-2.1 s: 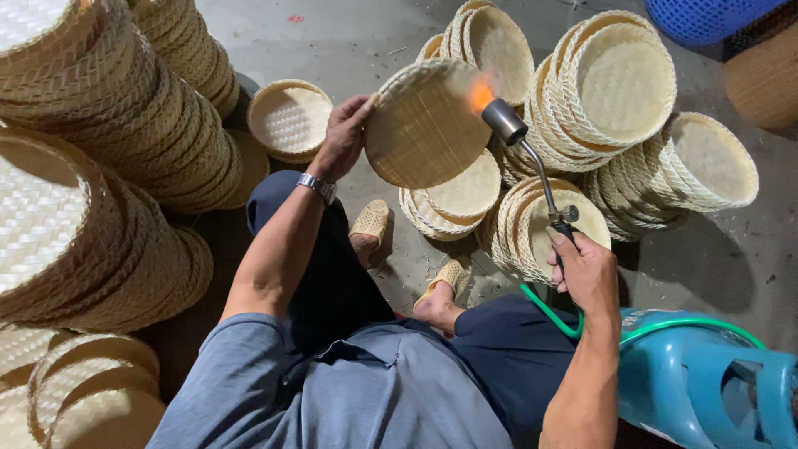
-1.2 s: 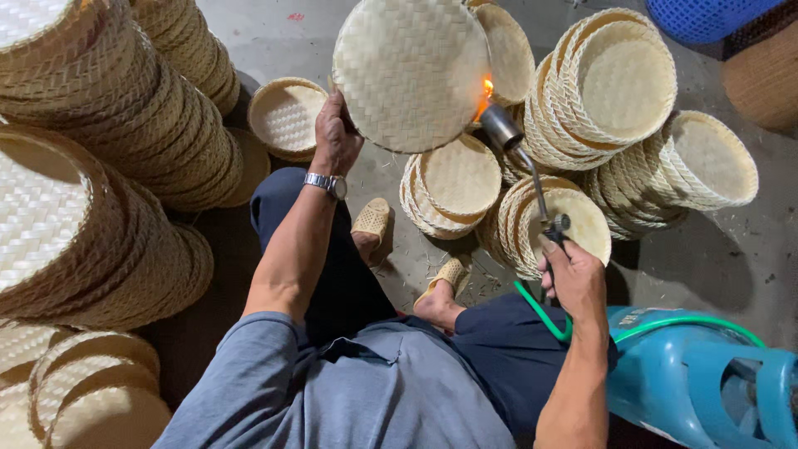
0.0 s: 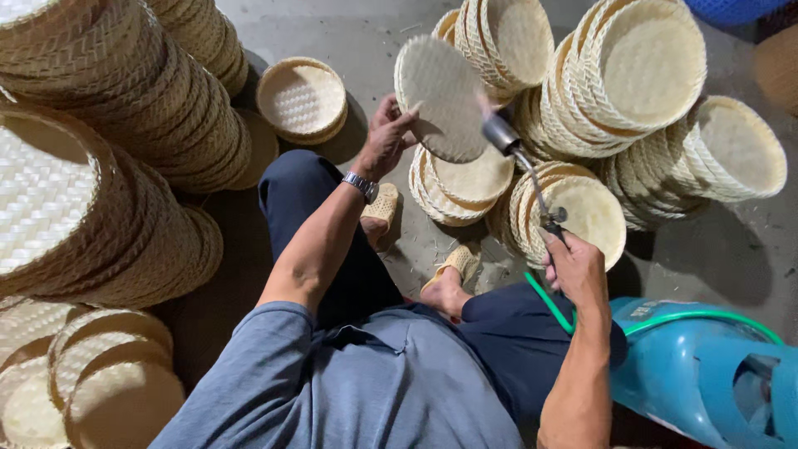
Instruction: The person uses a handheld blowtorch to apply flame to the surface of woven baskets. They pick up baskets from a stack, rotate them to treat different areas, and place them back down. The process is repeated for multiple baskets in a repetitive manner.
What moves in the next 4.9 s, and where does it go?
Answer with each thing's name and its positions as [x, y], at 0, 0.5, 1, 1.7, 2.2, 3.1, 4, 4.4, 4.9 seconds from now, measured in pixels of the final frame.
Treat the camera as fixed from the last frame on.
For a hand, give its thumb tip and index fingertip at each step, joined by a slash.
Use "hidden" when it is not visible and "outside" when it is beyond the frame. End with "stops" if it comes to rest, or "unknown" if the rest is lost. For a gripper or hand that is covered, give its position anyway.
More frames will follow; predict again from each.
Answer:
handheld gas blowtorch: [529, 172] [497, 174] [526, 159] [526, 172] [519, 162] [584, 163] [522, 192] [491, 154] [543, 192]
round woven bamboo basket: [441, 99] [415, 69] [418, 59] [441, 62] [434, 100] [301, 81] [305, 106] stops
left hand: [412, 107]/[411, 95] [390, 105]/[384, 105] [380, 99]/[378, 94] [377, 74]/[386, 53] [403, 93]/[416, 83] [330, 138]/[327, 112] [334, 113]/[318, 84] [436, 118]/[429, 96] [440, 119]/[435, 99]
right hand: [546, 235]/[540, 253] [524, 235]/[524, 254] [542, 224]/[535, 238] [554, 234]/[548, 249] [546, 221]/[543, 233] [598, 246]/[594, 253] [528, 214]/[537, 239] [506, 185]/[512, 200] [551, 218]/[561, 240]

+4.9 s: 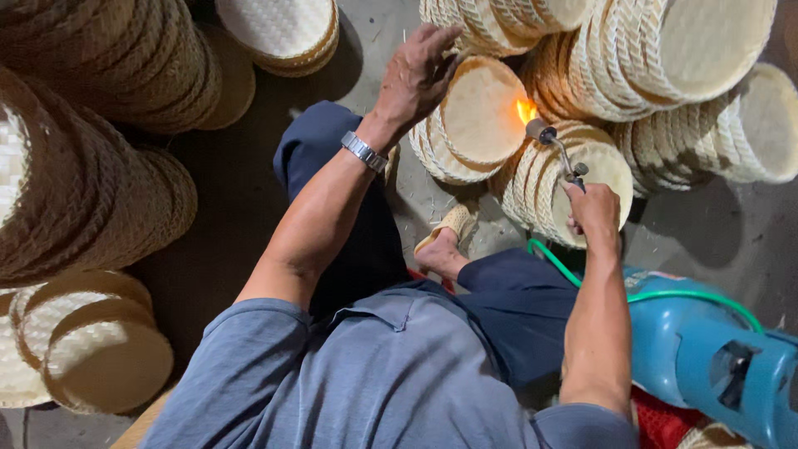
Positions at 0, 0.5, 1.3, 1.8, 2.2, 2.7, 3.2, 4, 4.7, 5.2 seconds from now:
handheld gas blowtorch: [561, 152] [570, 171] [493, 128] [514, 171] [523, 184] [584, 168] [641, 157] [594, 152] [604, 140] [647, 134]
round woven bamboo basket: [483, 111] [483, 111] [483, 111] [483, 111] [483, 111] [483, 111] [491, 110] [519, 77] [513, 71] [537, 81]
right hand: [564, 182]/[571, 208] [575, 206]/[582, 229] [512, 169]/[524, 176] [533, 209]/[543, 210] [540, 215]/[552, 224] [590, 215]/[599, 222] [638, 230]/[632, 238] [609, 232]/[601, 238] [599, 225]/[586, 231] [597, 221]/[587, 233]

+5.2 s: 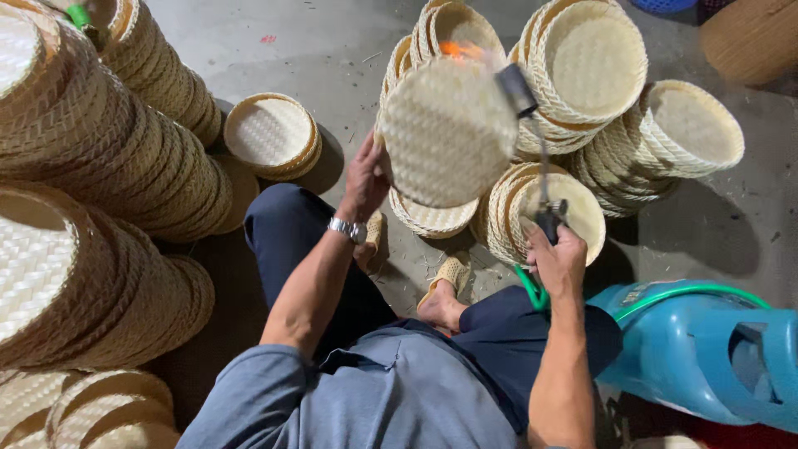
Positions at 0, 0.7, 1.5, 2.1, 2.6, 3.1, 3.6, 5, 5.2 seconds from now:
handheld gas blowtorch: [541, 147] [581, 139] [497, 163] [481, 167] [496, 162] [477, 180] [499, 180] [529, 149] [507, 169]
round woven bamboo basket: [446, 132] [484, 196] [430, 124] [407, 95] [399, 85] [391, 76] [395, 74] [412, 97] [415, 84]
left hand: [378, 144]/[383, 124] [403, 144]/[418, 137] [381, 125]/[394, 121] [345, 115]/[355, 109] [335, 115]/[348, 110] [326, 99]/[342, 83] [321, 90]/[335, 83] [382, 103]/[389, 99] [396, 117]/[399, 111]
right hand: [532, 224]/[531, 238] [546, 227]/[555, 221] [518, 234]/[519, 233] [505, 233]/[511, 228] [509, 228]/[518, 227] [502, 245]/[508, 242] [526, 242]/[527, 249] [540, 219]/[537, 225] [535, 230]/[531, 235]

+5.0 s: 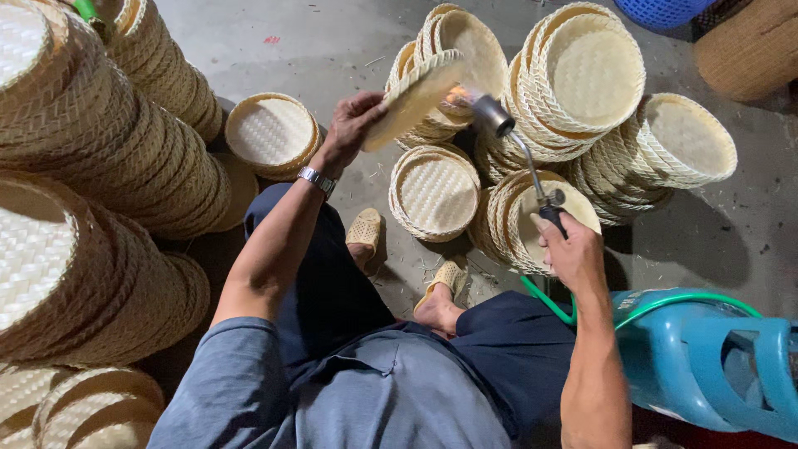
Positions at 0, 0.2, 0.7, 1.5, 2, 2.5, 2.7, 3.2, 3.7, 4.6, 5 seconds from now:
handheld gas blowtorch: [527, 155] [505, 174] [533, 147] [580, 124] [549, 128] [491, 169] [472, 203] [494, 135] [531, 144] [465, 203] [466, 186]
round woven bamboo basket: [414, 101] [417, 88] [437, 100] [475, 165] [468, 219] [430, 122] [402, 96] [401, 95] [285, 92] [277, 144] [277, 144]
left hand: [384, 107]/[391, 103] [398, 120]/[400, 115] [407, 174]/[411, 174] [468, 261]/[479, 237] [419, 174]/[425, 170] [384, 141]/[382, 138] [368, 132]/[363, 127] [358, 130]/[355, 127] [273, 126]/[271, 128] [281, 218]/[278, 216] [328, 130]/[324, 115]
right hand: [537, 223]/[534, 230] [532, 234]/[528, 239] [542, 213]/[539, 215] [532, 193]/[543, 199] [540, 206]/[548, 205] [511, 236]/[522, 236] [504, 252]/[514, 249] [506, 200]/[513, 199] [537, 221]/[538, 230] [489, 239]/[498, 251] [478, 220]/[488, 230]

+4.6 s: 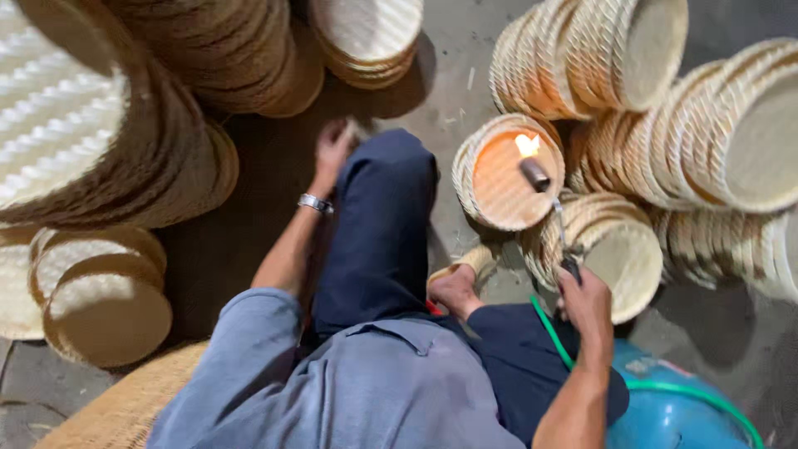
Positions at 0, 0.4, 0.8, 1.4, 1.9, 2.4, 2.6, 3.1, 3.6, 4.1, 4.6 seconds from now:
handheld gas blowtorch: [557, 218] [562, 194] [531, 203] [534, 245] [565, 258] [579, 252] [583, 246] [588, 212] [580, 239] [646, 267] [656, 255]
round woven bamboo basket: [516, 177] [516, 177] [516, 177] [516, 177] [516, 177] [516, 177] [516, 177] [522, 181] [522, 182] [549, 173] [550, 159]
left hand: [349, 129]/[345, 123] [493, 94]/[496, 67] [520, 102]/[518, 81] [511, 99]/[496, 111] [509, 100]/[488, 116] [516, 156]/[521, 137] [492, 203]/[495, 199] [483, 217]/[484, 211] [487, 213]/[481, 211] [523, 182]/[527, 181] [523, 134]/[528, 136]
right hand: [563, 269]/[563, 282] [555, 236]/[557, 249] [534, 248]/[541, 254] [545, 293]/[556, 295] [578, 301]/[586, 303] [588, 293]/[598, 297] [592, 285]/[602, 289] [584, 249]/[592, 258] [585, 274]/[594, 282] [634, 330]/[631, 335] [630, 323]/[618, 329]

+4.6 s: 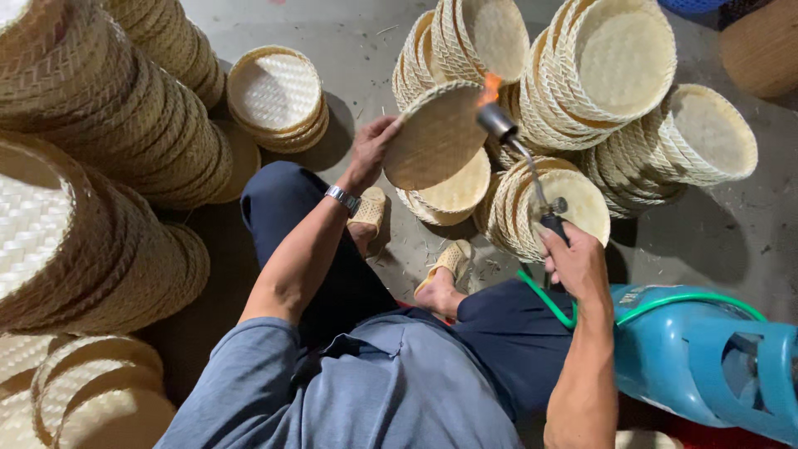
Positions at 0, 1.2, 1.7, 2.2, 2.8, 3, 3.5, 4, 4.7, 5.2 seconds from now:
handheld gas blowtorch: [530, 163] [605, 124] [588, 127] [584, 136] [511, 160] [549, 160] [561, 152] [527, 141] [511, 178] [523, 178]
round woven bamboo basket: [435, 136] [468, 125] [493, 177] [465, 162] [435, 119] [435, 112] [427, 92] [454, 90] [420, 62] [422, 49]
left hand: [397, 123]/[406, 124] [386, 134]/[399, 121] [402, 129]/[418, 116] [424, 126]/[430, 125] [387, 111]/[399, 115] [383, 104]/[395, 104] [370, 73]/[378, 79] [385, 94]/[400, 92] [351, 82]/[365, 70] [335, 57]/[354, 52]
right hand: [542, 228]/[539, 239] [549, 200]/[548, 200] [548, 214]/[555, 213] [559, 214]/[561, 218] [535, 229]/[532, 239] [549, 226]/[545, 242] [582, 227]/[576, 249] [537, 220]/[535, 237] [537, 240]/[542, 245] [542, 237]/[543, 254]

